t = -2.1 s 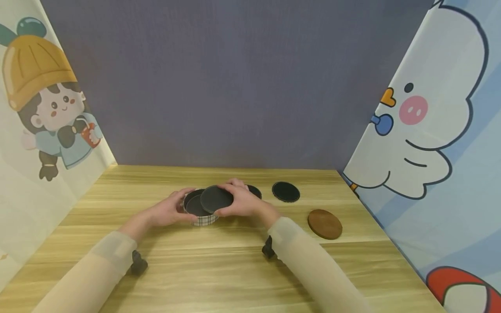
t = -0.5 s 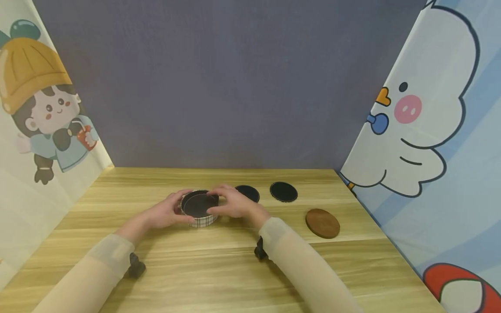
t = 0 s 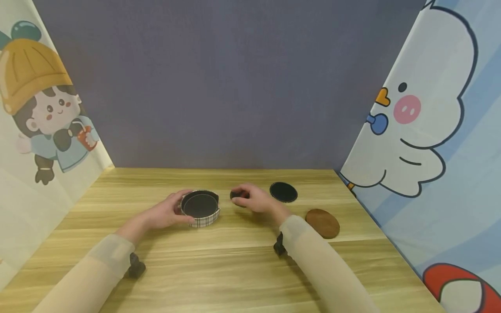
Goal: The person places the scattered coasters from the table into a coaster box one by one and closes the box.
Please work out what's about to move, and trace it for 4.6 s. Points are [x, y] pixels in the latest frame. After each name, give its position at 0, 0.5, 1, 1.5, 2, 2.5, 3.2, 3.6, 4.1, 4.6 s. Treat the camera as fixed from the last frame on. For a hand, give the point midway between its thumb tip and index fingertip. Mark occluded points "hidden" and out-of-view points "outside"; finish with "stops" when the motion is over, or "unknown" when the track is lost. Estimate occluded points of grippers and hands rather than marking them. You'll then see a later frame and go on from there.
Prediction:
black round coaster: [244, 195] [243, 196] [243, 197] [246, 207] [250, 220] [253, 231] [253, 231] [253, 232] [253, 237] [253, 238]
right hand: [233, 196] [242, 197] [241, 200] [245, 211] [253, 222] [255, 234] [256, 235] [257, 238] stops

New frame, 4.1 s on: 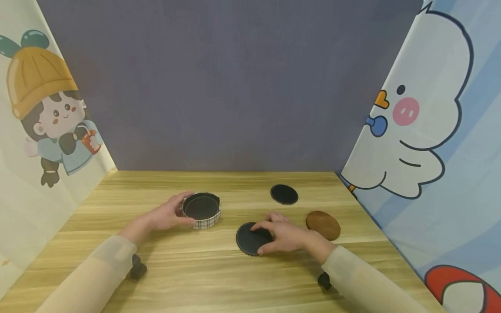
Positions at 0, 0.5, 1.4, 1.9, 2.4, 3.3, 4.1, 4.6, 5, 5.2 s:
black round coaster: [253, 238] [253, 239] [253, 239] [253, 234] [245, 220] [216, 204] [200, 208] stops
right hand: [256, 243] [254, 241] [252, 243] [252, 236] [244, 220] [215, 205] [200, 209] [200, 211] [202, 211] [209, 207]

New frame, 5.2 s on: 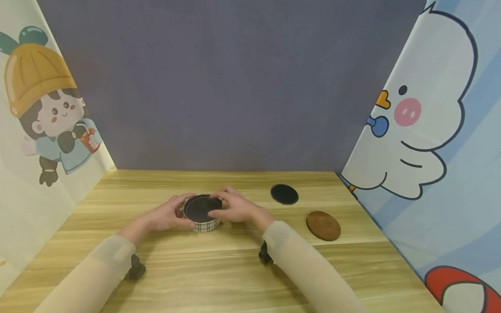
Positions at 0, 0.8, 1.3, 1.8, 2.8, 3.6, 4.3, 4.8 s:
black round coaster: [284, 194] [284, 194] [284, 194] [284, 194] [282, 196] [270, 213] [264, 227] [263, 229]
right hand: [209, 207] [262, 198] [286, 190] [291, 190] [282, 196] [270, 215] [267, 230] [264, 230]

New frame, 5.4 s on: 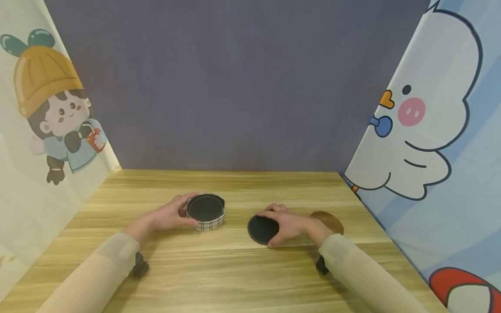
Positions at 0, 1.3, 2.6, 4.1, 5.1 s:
black round coaster: [264, 229] [245, 214] [204, 208] stops
right hand: [263, 231] [245, 214] [204, 208] [204, 209] [267, 209]

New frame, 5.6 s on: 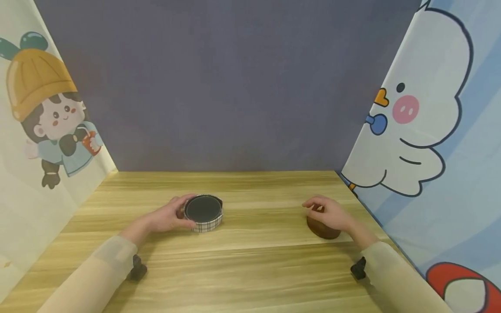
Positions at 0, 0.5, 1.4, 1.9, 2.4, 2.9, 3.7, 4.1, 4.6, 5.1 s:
brown round lid: [323, 225] [323, 224] [322, 223] [320, 221] [305, 217] [280, 213] [245, 203] [224, 204] [202, 206] [199, 207]
right hand: [308, 211] [326, 218] [323, 224] [321, 222] [306, 218] [280, 214] [244, 204] [223, 205] [201, 207] [199, 208]

